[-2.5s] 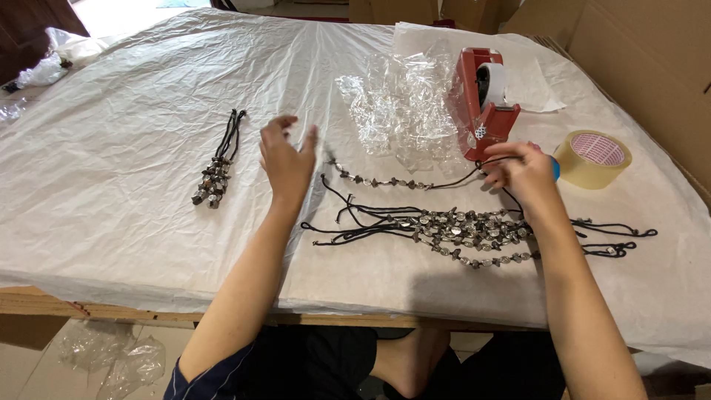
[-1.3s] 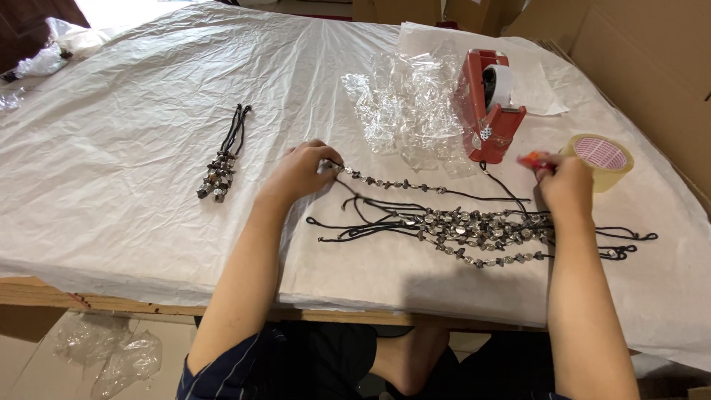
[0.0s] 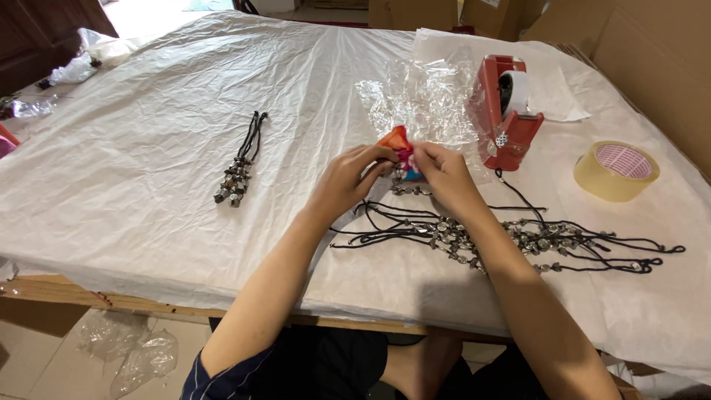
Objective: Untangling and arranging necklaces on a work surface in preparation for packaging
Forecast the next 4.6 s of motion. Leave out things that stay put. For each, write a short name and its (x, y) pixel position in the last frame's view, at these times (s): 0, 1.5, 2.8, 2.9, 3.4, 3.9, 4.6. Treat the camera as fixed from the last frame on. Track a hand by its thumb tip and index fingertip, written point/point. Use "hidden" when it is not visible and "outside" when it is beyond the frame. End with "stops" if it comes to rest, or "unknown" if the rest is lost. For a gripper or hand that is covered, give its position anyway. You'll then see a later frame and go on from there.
black cord necklace with silver beads: (402, 190) (400, 198) (401, 201) (401, 200) (404, 206) (400, 208) (396, 203)
small multicolored cloth: (400, 151) (400, 156) (404, 145) (405, 142) (404, 159) (423, 156) (400, 163)
right hand: (415, 148)/(403, 144) (434, 149)/(443, 133) (411, 167)/(427, 128) (416, 162)/(433, 125) (404, 172)/(414, 135) (423, 151)/(431, 137) (397, 183)/(397, 143)

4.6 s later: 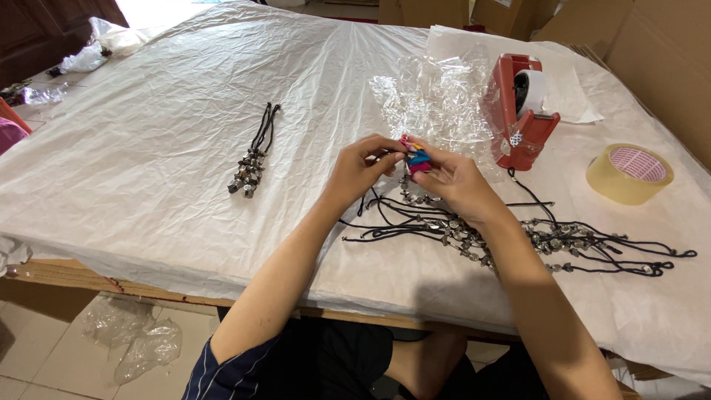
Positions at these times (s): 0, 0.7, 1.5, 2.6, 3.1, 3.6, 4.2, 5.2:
black cord necklace with silver beads: (410, 198) (407, 199) (410, 193) (412, 195) (436, 196) (414, 196) (420, 197) (417, 192)
small multicolored cloth: (417, 158) (417, 162) (414, 155) (414, 165) (432, 160) (435, 153) (422, 168) (464, 146)
left hand: (403, 154)/(405, 147) (406, 159)/(410, 153) (395, 141)/(397, 135) (391, 136)/(395, 130) (388, 143)/(392, 139) (403, 159)/(406, 150) (406, 153)/(406, 135) (406, 156)/(406, 138)
right hand: (412, 178)/(413, 138) (400, 173)/(404, 157) (404, 166)/(404, 167) (399, 169)/(400, 159) (427, 145)/(419, 161) (434, 145)/(427, 152) (415, 155)/(410, 169) (469, 134)/(455, 141)

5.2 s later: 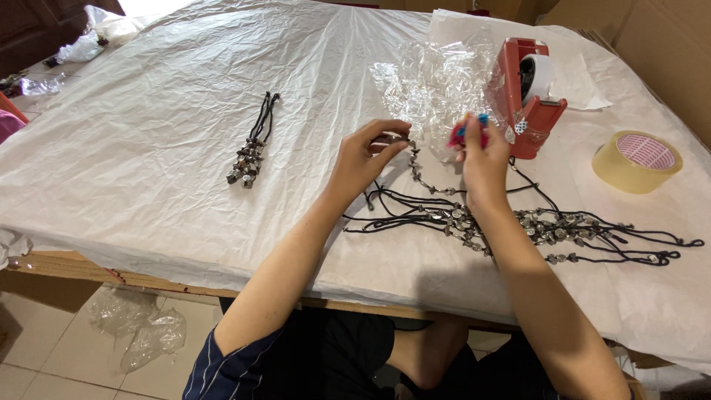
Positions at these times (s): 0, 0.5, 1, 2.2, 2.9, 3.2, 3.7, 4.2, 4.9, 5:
black cord necklace with silver beads: (421, 181) (411, 181) (413, 145) (411, 171) (422, 156) (417, 165) (406, 147) stops
small multicolored cloth: (469, 133) (408, 163) (432, 150) (430, 148) (446, 142) (437, 143) (421, 149) (419, 157) (417, 168) (419, 164)
left hand: (410, 144)/(410, 125) (406, 142)/(405, 131) (406, 145)/(403, 135) (406, 142)/(401, 138) (408, 141)/(408, 140) (400, 136)/(401, 137) (396, 135)/(399, 137) (401, 138)/(397, 135) stops
right hand: (474, 121)/(459, 128) (414, 149)/(400, 151) (425, 140)/(423, 158) (435, 136)/(432, 134) (453, 123)/(438, 139) (441, 135)/(434, 124) (432, 144)/(421, 133) (407, 163)/(410, 146) (408, 168)/(403, 163) (418, 157)/(411, 160)

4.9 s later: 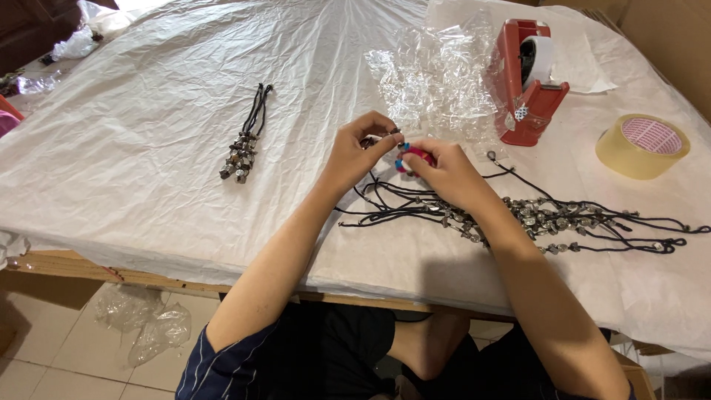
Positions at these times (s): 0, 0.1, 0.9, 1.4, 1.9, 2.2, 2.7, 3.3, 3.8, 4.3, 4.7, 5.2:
black cord necklace with silver beads: (398, 138) (401, 134) (402, 147) (388, 153) (380, 151) (371, 150) (375, 152) (381, 140) (391, 131) (387, 149) (389, 146) (398, 144)
small multicolored cloth: (413, 159) (416, 154) (427, 133) (408, 142) (405, 153) (397, 149) (402, 146) (407, 135) (435, 112) (412, 135) (420, 128) (442, 116)
left hand: (401, 137)/(397, 129) (399, 132)/(394, 126) (409, 152)/(409, 132) (400, 146)/(399, 130) (392, 148)/(396, 144) (386, 145)/(384, 140) (392, 150)/(390, 144) (395, 136)/(393, 128) (389, 127)/(385, 119) (398, 136)/(392, 128) (399, 146)/(397, 137) (394, 146)/(395, 138)
right hand: (404, 159)/(400, 153) (414, 147)/(407, 151) (436, 117)/(427, 122) (406, 147)/(408, 122) (393, 160)/(387, 153) (393, 156)/(391, 140) (392, 162)/(389, 139) (400, 135)/(396, 141) (430, 123)/(435, 101) (404, 142)/(408, 145) (413, 119)/(414, 130) (437, 105)/(440, 107)

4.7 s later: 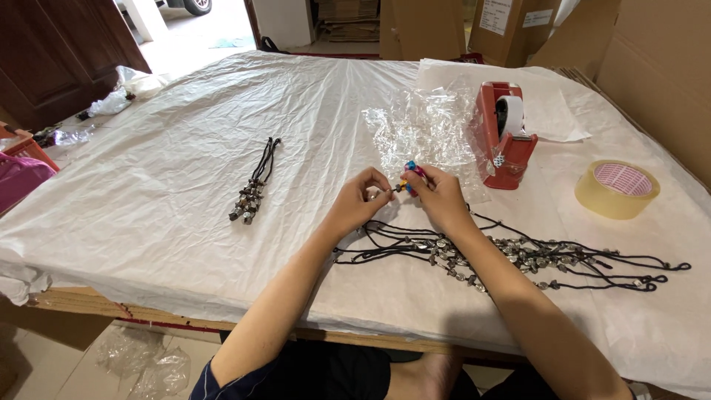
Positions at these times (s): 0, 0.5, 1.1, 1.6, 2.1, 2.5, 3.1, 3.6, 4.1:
black cord necklace with silver beads: (384, 193) (392, 192) (377, 195) (390, 188) (384, 183) (380, 193) (382, 193) (380, 217) (381, 208)
small multicolored cloth: (412, 178) (429, 167) (402, 191) (427, 174) (400, 185) (402, 190) (414, 181) (408, 189) (421, 178)
left hand: (394, 194)/(391, 186) (389, 193)/(390, 186) (394, 195)/(390, 189) (391, 189)/(388, 182) (385, 182)/(388, 179) (390, 187)/(390, 186) (389, 196)/(385, 189) (402, 201)/(403, 190) (399, 193)/(396, 184)
right hand: (406, 170)/(407, 179) (425, 158)/(429, 159) (390, 194)/(389, 178) (431, 162)/(425, 157) (400, 189)/(402, 167) (395, 203)/(394, 185) (412, 180)/(414, 173) (409, 187)/(407, 177) (428, 169)/(425, 164)

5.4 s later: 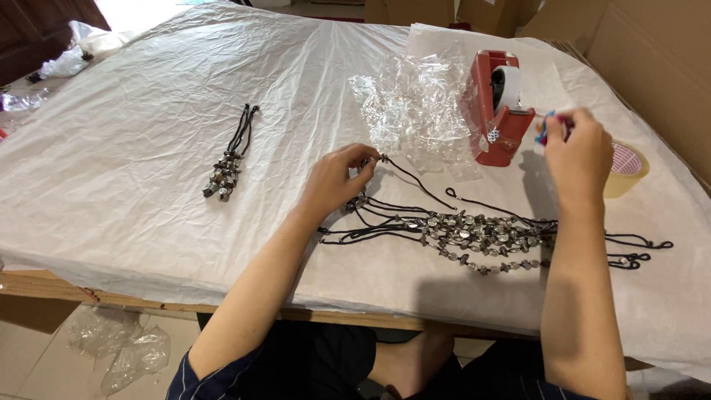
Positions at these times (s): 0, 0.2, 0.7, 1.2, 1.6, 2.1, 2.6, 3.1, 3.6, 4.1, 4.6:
black cord necklace with silver beads: (367, 169) (369, 169) (365, 166) (374, 165) (393, 160) (466, 166) (465, 149) (447, 171) (420, 192) stops
small multicolored cloth: (552, 129) (523, 170) stops
left hand: (374, 163)/(379, 159) (375, 165)/(380, 162) (379, 161)/(380, 151) (389, 176)/(386, 157) (383, 174)/(384, 166) (356, 170)/(365, 167) (323, 144)/(347, 125) (319, 118)/(329, 112) (352, 127)/(353, 117) (412, 150)/(414, 141) (413, 158)/(417, 142)
right hand: (549, 119)/(553, 123) (543, 142)/(553, 135) (418, 198)/(413, 171) (486, 122)/(486, 112) (556, 100)/(545, 93) (632, 127)/(622, 119) (637, 129)/(621, 120) (603, 120)/(598, 106) (451, 128)/(453, 123) (426, 142)/(427, 135) (424, 150)/(423, 141)

